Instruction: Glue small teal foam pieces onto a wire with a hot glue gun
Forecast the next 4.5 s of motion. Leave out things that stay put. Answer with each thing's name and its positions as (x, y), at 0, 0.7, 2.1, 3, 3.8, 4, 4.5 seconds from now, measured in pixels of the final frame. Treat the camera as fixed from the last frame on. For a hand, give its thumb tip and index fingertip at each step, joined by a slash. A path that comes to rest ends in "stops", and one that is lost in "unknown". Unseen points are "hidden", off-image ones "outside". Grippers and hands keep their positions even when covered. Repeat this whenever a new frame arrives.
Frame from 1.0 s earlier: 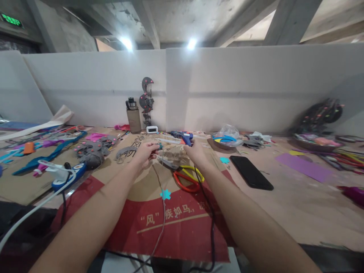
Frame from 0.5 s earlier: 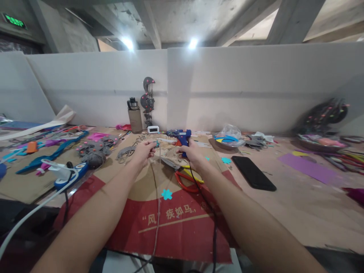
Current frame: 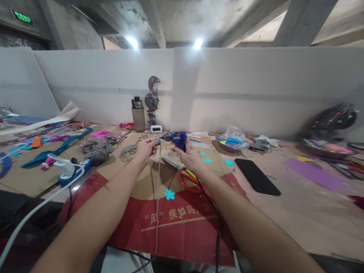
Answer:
blue hot glue gun: (178, 139) (177, 139) hidden (199, 150) stops
small teal foam piece with yarn edging: (159, 142) (160, 141) (158, 140) (170, 147) (178, 148) (174, 150) (173, 151)
long grey yarn strand: (158, 201) (157, 196) (157, 196) (160, 198) (173, 199) stops
left hand: (160, 140)/(157, 142) (161, 140)/(157, 142) (160, 139)/(156, 141) (173, 144)/(169, 143) (178, 148)/(175, 147) (173, 144)/(172, 150) (173, 148)/(171, 151)

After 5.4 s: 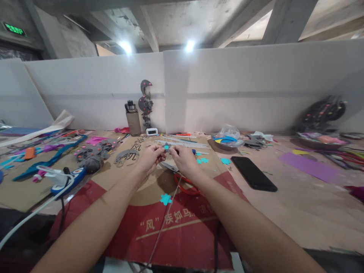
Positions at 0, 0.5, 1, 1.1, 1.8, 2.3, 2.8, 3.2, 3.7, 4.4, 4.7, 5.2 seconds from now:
left hand: (167, 149)/(164, 150) (170, 150)/(169, 150) (171, 151)/(171, 151) (171, 152)/(171, 152) (167, 152)/(165, 154) (170, 150)/(166, 152) (169, 151)/(168, 152) (166, 149)/(162, 149) (168, 152)/(166, 150) (168, 148)/(167, 151) (166, 148)/(166, 150) (166, 148)/(165, 152)

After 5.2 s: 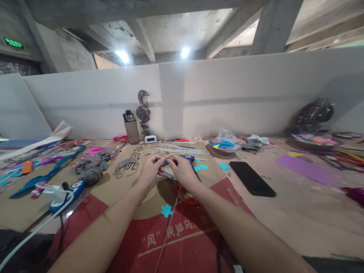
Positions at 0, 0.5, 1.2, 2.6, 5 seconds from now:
small teal foam piece with yarn edging: (165, 163) (166, 163) (167, 162) (125, 144) (129, 146)
long grey yarn strand: (172, 212) (175, 206) (178, 196) (179, 198) (156, 175)
left hand: (166, 158)/(164, 162) (167, 159)/(165, 162) (167, 159)/(167, 161) (124, 142)/(124, 143) (128, 145)/(128, 146)
right hand: (169, 159)/(169, 165) (170, 160)/(171, 165) (170, 160)/(171, 161) (181, 146)/(181, 151) (145, 137)/(143, 137)

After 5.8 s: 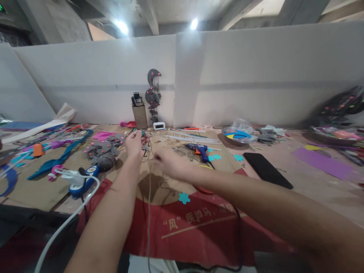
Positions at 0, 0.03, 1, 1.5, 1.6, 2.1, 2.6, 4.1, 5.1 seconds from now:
small teal foam piece with yarn edging: (143, 133) (143, 134) (141, 130) (143, 130) (145, 129) (143, 129) (126, 126) (147, 136) (165, 137)
long grey yarn strand: (150, 182) (151, 182) (154, 172) (151, 178) (156, 177) (161, 172) (163, 172) (140, 189) (159, 176)
left hand: (142, 131)/(141, 132) (142, 131)/(141, 132) (140, 127)/(139, 128) (141, 126)/(141, 127) (143, 127)/(143, 128) (141, 127)/(141, 127) (126, 124)/(126, 125) (148, 133)/(148, 134) (166, 136)/(164, 136)
right hand: (156, 164)/(157, 166) (158, 152)/(159, 155) unknown

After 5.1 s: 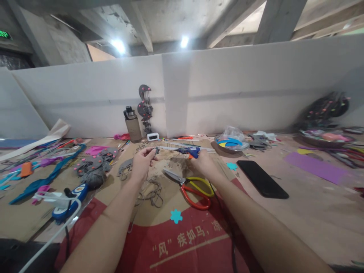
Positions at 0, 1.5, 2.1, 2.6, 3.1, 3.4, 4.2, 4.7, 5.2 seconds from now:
blue hot glue gun: hidden (175, 154) (175, 155) (176, 155) (175, 155) (180, 151) (184, 155) hidden hidden
small teal foam piece with yarn edging: (156, 151) (155, 151) (156, 151) (156, 152) (156, 151) (157, 152) (160, 152) (165, 152) (169, 155)
left hand: (157, 150)/(156, 150) (157, 151)/(156, 150) (157, 152)/(156, 151) (157, 152)/(156, 151) (157, 152)/(156, 151) (159, 151)/(157, 152) (161, 152)/(159, 152) (164, 155)/(163, 153) (168, 157)/(168, 156)

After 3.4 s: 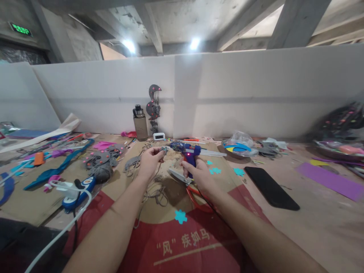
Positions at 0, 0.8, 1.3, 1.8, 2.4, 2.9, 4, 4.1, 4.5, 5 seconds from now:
small teal foam piece with yarn edging: (165, 151) (168, 151) (173, 151) (177, 155) (179, 157) (181, 158) (178, 159) stops
long grey yarn strand: (154, 194) (156, 192) (159, 192) (161, 192) (162, 196) stops
left hand: (167, 150)/(164, 151) (169, 151)/(167, 151) (171, 154)/(171, 152) (176, 156)/(175, 155) (179, 159)/(177, 157) (181, 161)/(180, 158) (180, 159)/(180, 159) (179, 159)/(179, 159) (176, 157)/(175, 157) (177, 157)/(175, 157)
right hand: (184, 160)/(183, 160) (189, 161)/(192, 164) (178, 156)/(181, 157) (179, 156)/(181, 157) (183, 156)/(181, 156) (183, 155)/(181, 156) (180, 158)/(179, 158) (180, 158)/(179, 158) (180, 160)/(177, 160) (183, 161)/(176, 157)

